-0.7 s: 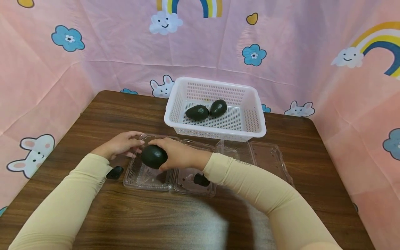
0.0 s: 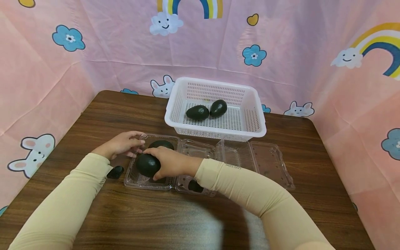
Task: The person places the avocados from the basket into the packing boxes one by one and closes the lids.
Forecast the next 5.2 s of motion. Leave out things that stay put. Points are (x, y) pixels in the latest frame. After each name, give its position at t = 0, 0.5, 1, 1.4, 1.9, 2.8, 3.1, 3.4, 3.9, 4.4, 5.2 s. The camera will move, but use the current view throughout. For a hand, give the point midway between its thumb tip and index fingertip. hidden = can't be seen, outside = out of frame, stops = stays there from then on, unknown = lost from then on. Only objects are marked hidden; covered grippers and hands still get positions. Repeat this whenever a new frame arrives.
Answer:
dark green avocado: (149, 165) (149, 169) (149, 171) (148, 172) (148, 173) (148, 173) (148, 173) (149, 172) (151, 172) (152, 171) (142, 172)
left hand: (138, 138) (138, 138) (138, 138) (138, 138) (138, 138) (138, 137) (138, 137) (138, 138) (138, 138) (135, 138) (129, 139)
right hand: (142, 165) (142, 168) (143, 171) (143, 172) (143, 173) (142, 172) (143, 172) (143, 171) (144, 172) (155, 170) (172, 161)

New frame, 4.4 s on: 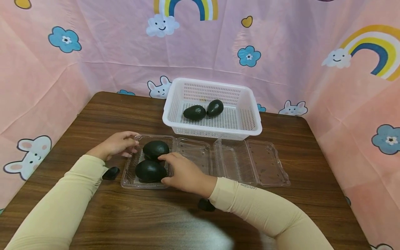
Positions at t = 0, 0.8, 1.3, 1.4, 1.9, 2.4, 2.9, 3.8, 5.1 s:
dark green avocado: (151, 171) (139, 172) stops
clear plastic clamshell box: (167, 164) (162, 164) (159, 164) stops
left hand: (133, 138) (127, 139) (123, 139) stops
right hand: (154, 169) (171, 160) (178, 168) (179, 170) (185, 172) (188, 172) (189, 172) (196, 166) (193, 165)

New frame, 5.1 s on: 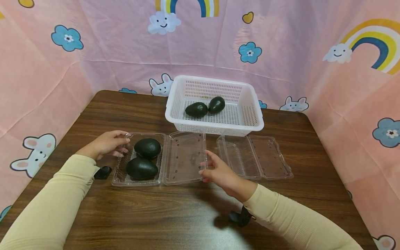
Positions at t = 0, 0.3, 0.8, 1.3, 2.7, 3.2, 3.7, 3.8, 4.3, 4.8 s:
dark green avocado: (142, 169) (142, 169) (142, 169) (142, 169) (150, 169) (155, 169) (160, 169) (161, 168) (168, 167) (169, 166)
left hand: (124, 137) (124, 137) (124, 137) (124, 139) (124, 141) (126, 142) (129, 144) (130, 144) (133, 147) (135, 147)
right hand: (196, 161) (196, 162) (194, 161) (189, 157) (178, 145) (174, 144) (169, 145) (169, 145) (168, 150) (168, 152)

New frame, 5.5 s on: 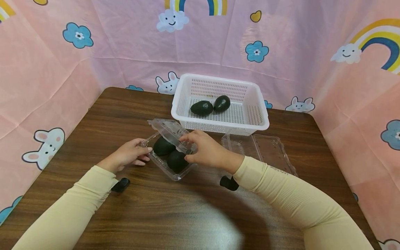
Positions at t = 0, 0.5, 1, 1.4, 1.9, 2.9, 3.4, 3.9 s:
dark green avocado: (177, 161) (180, 160) (181, 158) (183, 156) (184, 155) (185, 151) stops
right hand: (177, 150) (178, 151) (180, 153) (181, 156) (182, 159) (182, 160) (191, 155) (196, 156)

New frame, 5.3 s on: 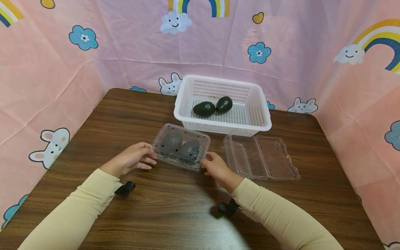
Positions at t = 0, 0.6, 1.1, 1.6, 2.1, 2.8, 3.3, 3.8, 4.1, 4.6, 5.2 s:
dark green avocado: (189, 151) (188, 151) (188, 149) (188, 148) (187, 148) (186, 146) (184, 145) stops
left hand: (149, 150) (148, 150) (147, 152) (147, 152) (147, 153) (145, 152) (144, 150) (145, 149) (145, 149) (143, 148) (141, 142)
right hand: (197, 158) (195, 158) (194, 157) (194, 157) (193, 156) (192, 153) (192, 153) (192, 151) stops

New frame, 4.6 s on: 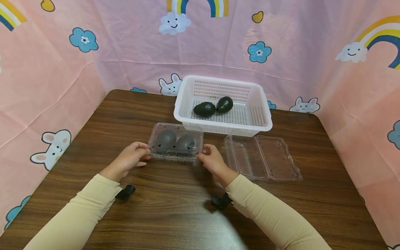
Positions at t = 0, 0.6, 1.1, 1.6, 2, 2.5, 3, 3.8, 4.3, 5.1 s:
left hand: (143, 149) (141, 143) (142, 139) (148, 133) (162, 134) (179, 134) (197, 134) (217, 142) (222, 144) (227, 146)
right hand: (194, 150) (193, 150) (192, 150) (196, 147) (210, 141) (226, 137) (239, 134) (260, 133) (269, 135) (279, 141)

